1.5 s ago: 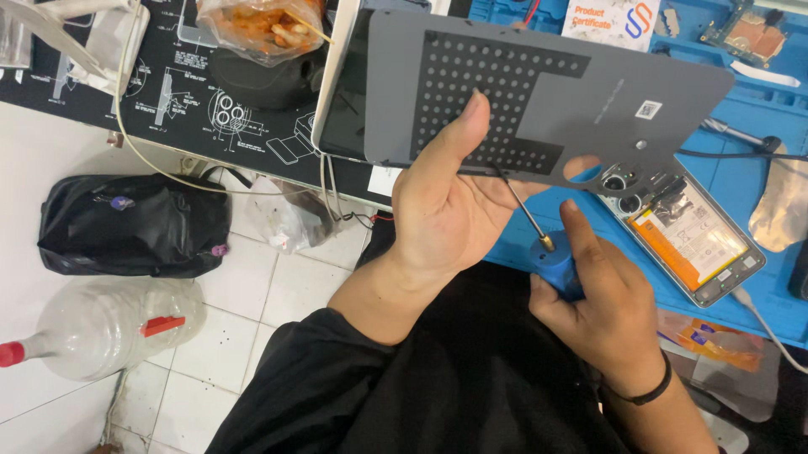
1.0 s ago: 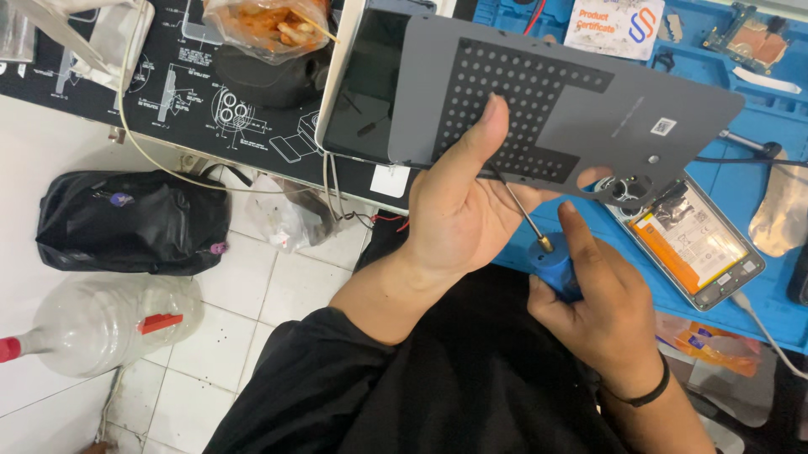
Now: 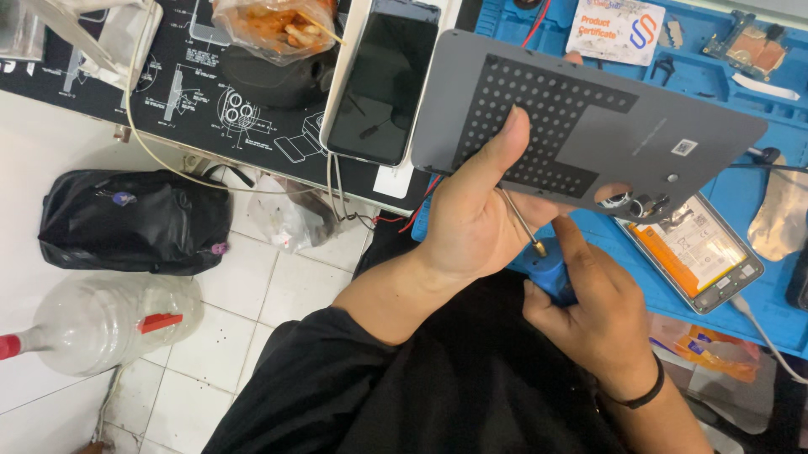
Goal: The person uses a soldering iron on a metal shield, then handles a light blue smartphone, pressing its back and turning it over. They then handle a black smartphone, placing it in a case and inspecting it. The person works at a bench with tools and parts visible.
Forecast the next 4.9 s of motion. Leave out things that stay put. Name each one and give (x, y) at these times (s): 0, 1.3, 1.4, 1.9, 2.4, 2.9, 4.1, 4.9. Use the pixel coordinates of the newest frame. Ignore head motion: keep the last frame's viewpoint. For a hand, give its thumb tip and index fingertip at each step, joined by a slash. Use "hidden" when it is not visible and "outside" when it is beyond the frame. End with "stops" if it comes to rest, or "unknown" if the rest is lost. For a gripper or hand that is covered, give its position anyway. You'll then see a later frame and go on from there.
phone back cover, grey inside and light blue outside: (581, 125) (595, 98) (600, 99) (628, 109) (636, 115) (642, 121) (637, 134) (615, 94)
blue rotary tool with thin metal shaft: (550, 270) (585, 261) (583, 260) (575, 264) (580, 263) (572, 265) (626, 259) (563, 261)
left hand: (511, 120)/(568, 100) (480, 110)/(540, 118) (483, 112)/(539, 121) (491, 112)/(554, 118) (498, 116)/(554, 122) (501, 125)/(557, 125) (554, 133)/(574, 115) (491, 112)/(531, 102)
right hand: (535, 279)/(560, 215) (566, 273)/(584, 207) (563, 269)/(584, 206) (555, 273)/(578, 207) (563, 269)/(587, 204) (554, 273)/(578, 208) (603, 276)/(622, 204) (551, 271)/(565, 207)

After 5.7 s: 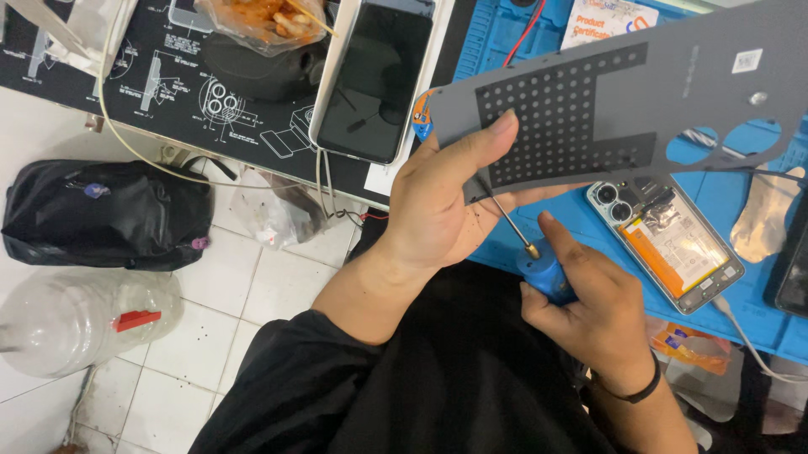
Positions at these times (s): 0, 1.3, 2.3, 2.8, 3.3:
phone back cover, grey inside and light blue outside: (619, 107) (523, 124) (520, 147) stops
blue rotary tool with thin metal shaft: (547, 271) (613, 291) (496, 360) (480, 363) (580, 337)
left hand: (493, 127)/(526, 118) (512, 151)/(458, 89) (476, 364)/(460, 363) (441, 362)/(429, 367) (306, 262)/(308, 260)
right hand: (530, 284)/(544, 217) (603, 299)/(608, 233) (510, 375)/(511, 366) (509, 380)/(509, 364) (591, 349)/(593, 344)

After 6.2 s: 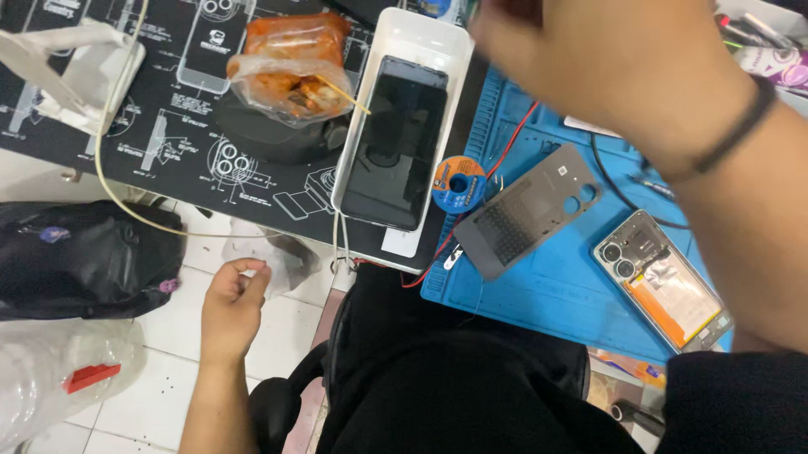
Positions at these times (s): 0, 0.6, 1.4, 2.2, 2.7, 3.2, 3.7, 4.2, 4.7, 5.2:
phone back cover, grey inside and light blue outside: (528, 211) (522, 225) (537, 220) outside (680, 274) (676, 275) (679, 276) (688, 283) (686, 287) (682, 292)
light blue smartphone: (662, 282) (662, 282) (662, 282) (662, 282) (662, 282) (670, 277) (674, 277) (684, 285) (683, 288) (678, 292)
left hand: (266, 274)/(264, 269) (414, 395)/(420, 363) (462, 265)/(467, 252) (568, 418)/(551, 363) (614, 332)/(601, 287) (615, 298)/(610, 249) (611, 296)/(604, 263) (607, 319)/(644, 250) (584, 301)/(634, 249) (634, 310)/(634, 252)
right hand: (488, 92)/(478, 50) (550, 206)/(545, 171) (719, 340)/(688, 253) (789, 441)/(757, 380) (634, 306)/(724, 249) (621, 308)/(699, 247) (618, 311)/(704, 242) (616, 338)/(633, 307) (612, 306)/(609, 279) (632, 379)/(683, 349)

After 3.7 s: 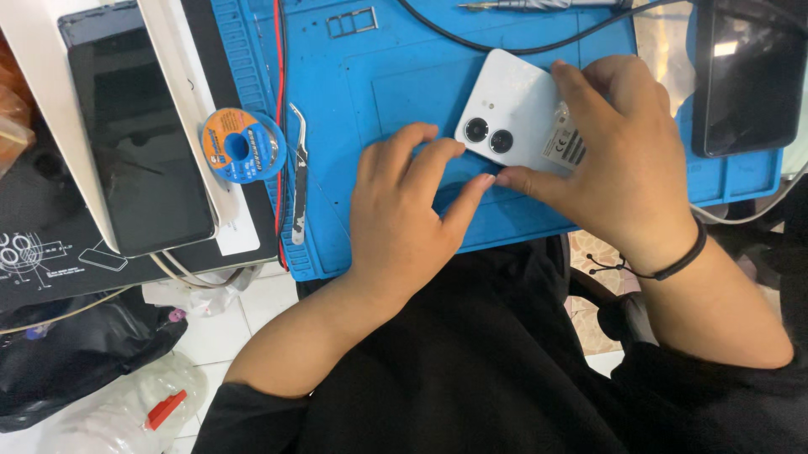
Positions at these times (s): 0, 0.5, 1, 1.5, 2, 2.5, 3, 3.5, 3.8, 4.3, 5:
phone back cover, grey inside and light blue outside: (545, 121) (565, 122) (573, 128) (577, 136) (583, 141) (575, 144) (706, 117) hidden hidden hidden (536, 184)
light blue smartphone: (545, 124) (563, 124) (565, 129) (562, 137) (568, 140) (559, 146) (698, 112) (780, 142) outside (767, 105) (523, 170)
white charging cable: (745, 219) (745, 219) (745, 219) (745, 219) (745, 219) (745, 219) (754, 233) (762, 246) (760, 251) (721, 248) (789, 165)
left hand: (483, 181)/(455, 150) (492, 206)/(488, 112) (461, 197)/(485, 113) (510, 187)/(486, 118) (595, 228)/(596, 145) (581, 237)/(568, 166) (496, 190)/(481, 150) (548, 176)/(579, 152) (532, 154)/(551, 148) outside (491, 145)/(466, 84)
right hand: (506, 188)/(560, 62) (518, 216)/(517, 178) (498, 185)/(476, 162) (545, 253)/(584, 200) (584, 238)/(614, 202) (579, 227)/(621, 132) (686, 177)/(668, 98) outside/(728, 109) outside/(766, 100) outside/(712, 81) (563, 236)/(535, 134)

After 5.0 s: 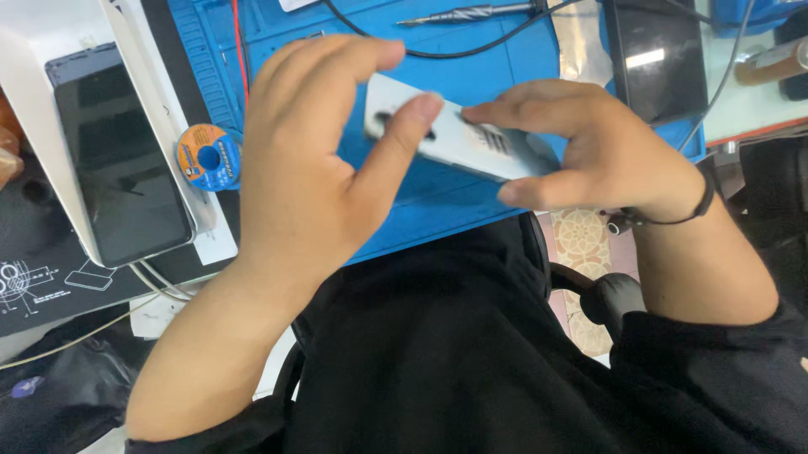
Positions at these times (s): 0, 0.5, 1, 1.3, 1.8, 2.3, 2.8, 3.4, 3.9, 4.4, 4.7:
phone back cover, grey inside and light blue outside: (461, 136) (445, 154) (442, 153) (441, 151) (437, 156) (372, 158) (505, 133) (455, 146) (454, 143) stops
light blue smartphone: (461, 139) (445, 156) (442, 156) (441, 153) (437, 158) (372, 160) (506, 135) (456, 148) (455, 145) stops
left hand: (421, 110)/(391, 59) (464, 241)/(449, 169) (496, 253)/(470, 169) (501, 252)/(468, 167) (496, 249)/(469, 157) (489, 254)/(469, 171) (395, 63)/(393, 60) (399, 103)/(391, 92) (396, 116)/(391, 100) stops
right hand: (512, 202)/(476, 116) (497, 205)/(510, 120) (522, 149)/(518, 114) (520, 121)/(485, 111) (431, 135)/(392, 110) (392, 139)/(358, 122) (402, 162)/(375, 145) (400, 216)/(372, 188) (400, 222)/(378, 200) (408, 228)/(385, 198) (405, 228)/(373, 195)

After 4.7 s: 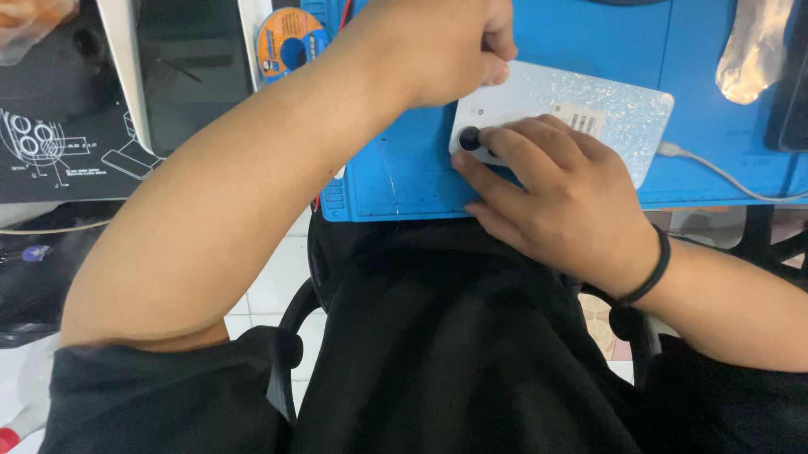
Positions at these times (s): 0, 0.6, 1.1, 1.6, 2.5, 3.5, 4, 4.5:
phone back cover, grey inside and light blue outside: (564, 113) (559, 125) (556, 128) (550, 125) (528, 124) hidden hidden hidden
light blue smartphone: (564, 116) (559, 127) (555, 130) (549, 127) (526, 127) (627, 113) (739, 74) outside
white charging cable: (732, 182) (732, 182) (732, 182) (732, 182) (732, 182) (732, 182) (732, 182) (752, 116)
left hand: (504, 68)/(500, 50) (496, 77)/(491, 56) (545, 202)/(571, 139) (552, 263)/(579, 162) (493, 175)/(514, 137) outside/(608, 28) (729, 143)/(738, 66) (657, 3)/outside
right hand: (480, 202)/(461, 158) (509, 208)/(497, 173) (560, 228)/(584, 188) (580, 206)/(647, 142) (626, 167)/(635, 144) (656, 160)/(724, 96) (745, 160)/outside (645, 147)/(647, 115)

